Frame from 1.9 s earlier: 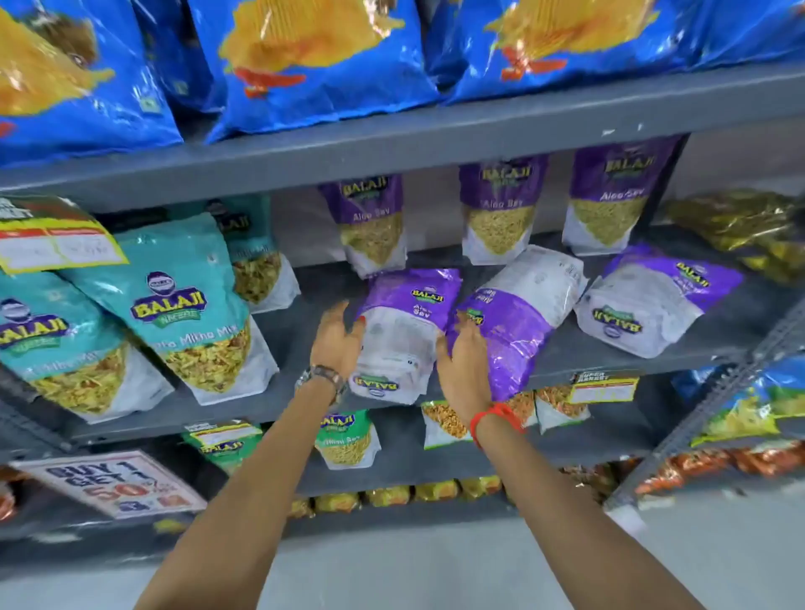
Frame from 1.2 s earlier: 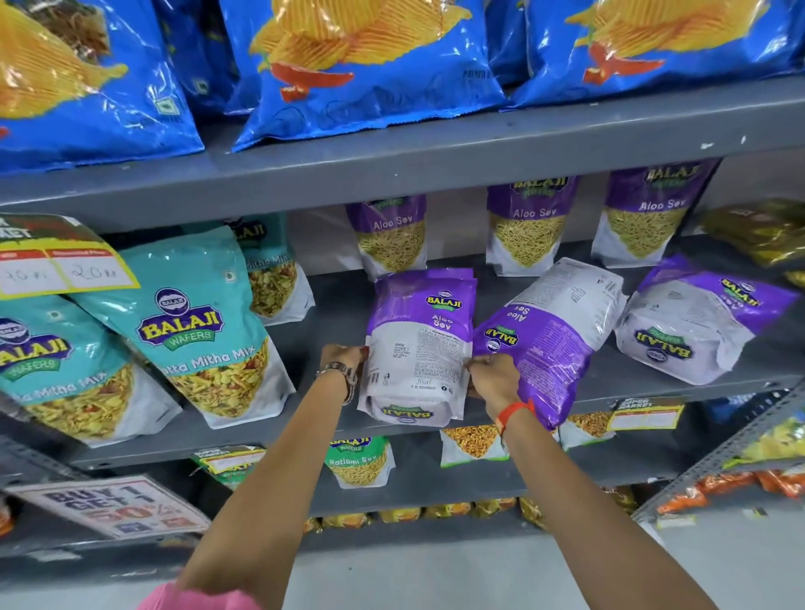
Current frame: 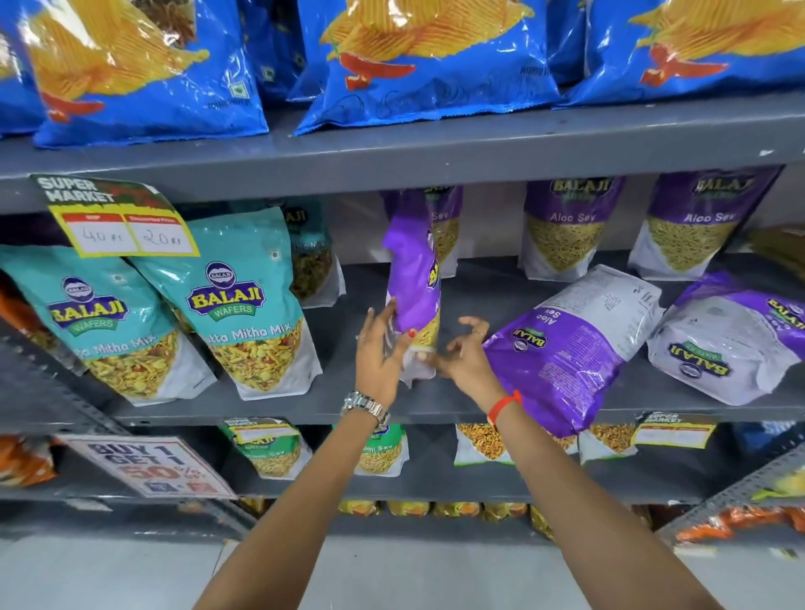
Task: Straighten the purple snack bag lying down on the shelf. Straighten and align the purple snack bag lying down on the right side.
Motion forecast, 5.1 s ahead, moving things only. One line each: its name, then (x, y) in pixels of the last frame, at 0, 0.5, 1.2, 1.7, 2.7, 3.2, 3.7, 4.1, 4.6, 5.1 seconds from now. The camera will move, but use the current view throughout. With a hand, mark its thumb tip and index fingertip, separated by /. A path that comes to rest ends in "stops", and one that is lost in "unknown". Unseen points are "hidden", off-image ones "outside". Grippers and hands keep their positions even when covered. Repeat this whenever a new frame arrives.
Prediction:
purple Balaji Aloo Sev bag: (414, 287) (388, 282) (393, 310) stops
purple Balaji Aloo Sev bag: (575, 346) (575, 346) (575, 346) (575, 346) (557, 291) (582, 281) (604, 284) (574, 291) (562, 288) (571, 300)
left hand: (412, 331)/(396, 304) (346, 297)/(356, 303) (343, 332)/(357, 325) (474, 435)/(468, 430) (529, 358)/(533, 339) (518, 243)/(512, 245) (657, 353)/(606, 302) (555, 310)/(552, 297) (500, 286)/(490, 284) (532, 325)/(507, 311)
right hand: (419, 358)/(455, 325) (420, 296)/(428, 287) (437, 333)/(436, 343) (513, 321)/(501, 311) (564, 248)/(546, 245) (633, 271)/(639, 267) (623, 320)/(634, 291) (583, 323)/(591, 300) (596, 300)/(594, 297) (604, 319)/(594, 318)

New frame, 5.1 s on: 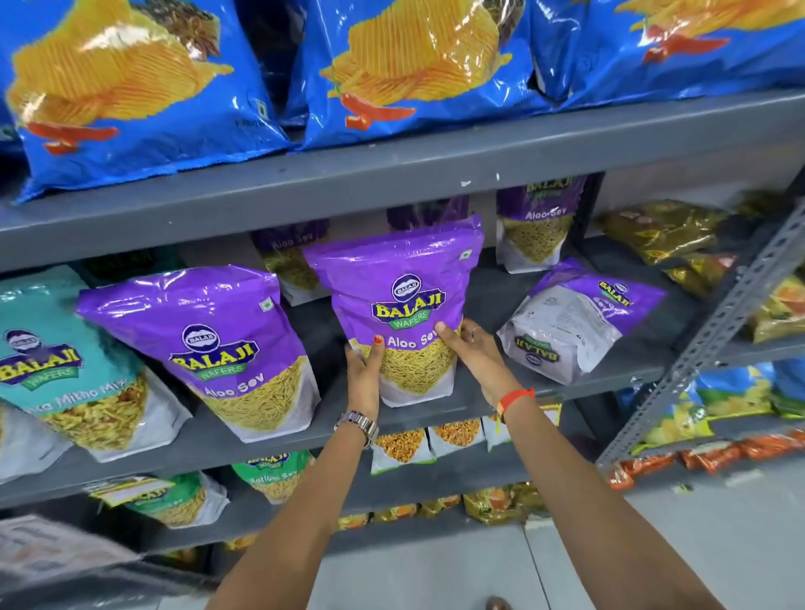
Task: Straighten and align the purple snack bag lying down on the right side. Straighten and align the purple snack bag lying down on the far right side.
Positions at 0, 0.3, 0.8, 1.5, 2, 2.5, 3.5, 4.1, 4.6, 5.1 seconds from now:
purple Balaji Aloo Sev bag: (576, 321) (576, 321) (578, 316) (570, 323) (580, 269) (566, 258) (542, 261) (555, 272) (567, 282) (585, 280)
left hand: (379, 339)/(362, 327) (381, 350)/(358, 341) (536, 362)/(537, 332) (542, 300)/(543, 305) (519, 283)/(530, 281) (520, 291)/(507, 282) (497, 264)/(492, 265) (513, 288)/(520, 294) (513, 307)/(501, 306) (553, 318)/(533, 309)
right hand: (436, 326)/(436, 324) (440, 335)/(443, 334) (591, 309)/(591, 299) (630, 324)/(631, 338) (646, 286)/(642, 288) (644, 289)/(628, 280) (589, 255)/(589, 250) (601, 270)/(591, 274) (610, 290)/(604, 296) (626, 305)/(613, 316)

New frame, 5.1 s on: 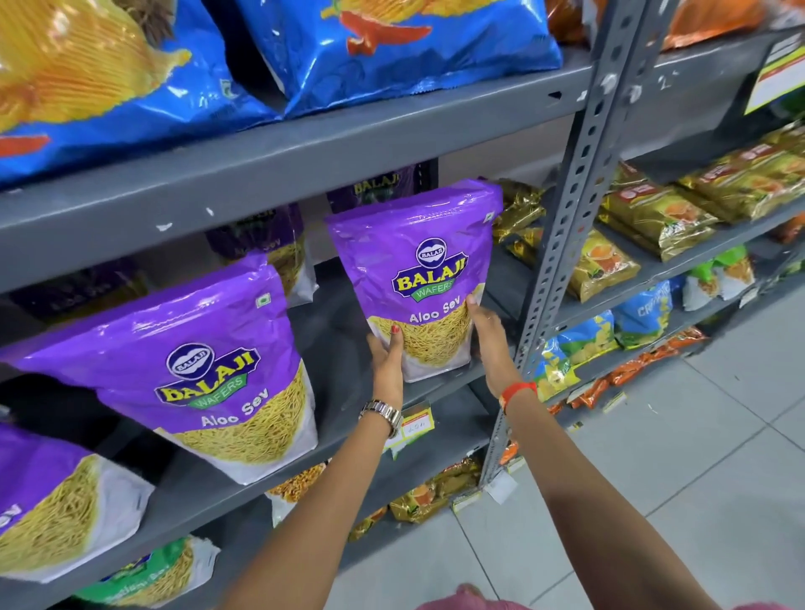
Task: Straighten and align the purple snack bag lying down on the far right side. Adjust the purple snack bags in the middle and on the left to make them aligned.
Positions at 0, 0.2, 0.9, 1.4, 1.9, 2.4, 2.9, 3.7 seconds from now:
purple Balaji Aloo Sev bag: (54, 503) (54, 503) (54, 503) (54, 503) (54, 503) (54, 503) (54, 503) (0, 473)
purple Balaji Aloo Sev bag: (201, 375) (201, 375) (201, 375) (210, 380) (273, 348) (274, 351) (247, 359) (247, 359)
purple Balaji Aloo Sev bag: (424, 282) (443, 271) (454, 271) stops
left hand: (399, 328)/(383, 320) (418, 319)/(409, 312) (345, 464)/(330, 443) (221, 431)/(172, 415) (280, 393)/(232, 378) (277, 400)/(234, 382) (240, 448)/(192, 424) outside
right hand: (465, 299)/(462, 309) (481, 289)/(472, 298) (375, 377)/(391, 361) (267, 386)/(273, 375) (319, 359)/(325, 348) (322, 362)/(330, 351) (297, 402)/(327, 382) (28, 520)/(77, 471)

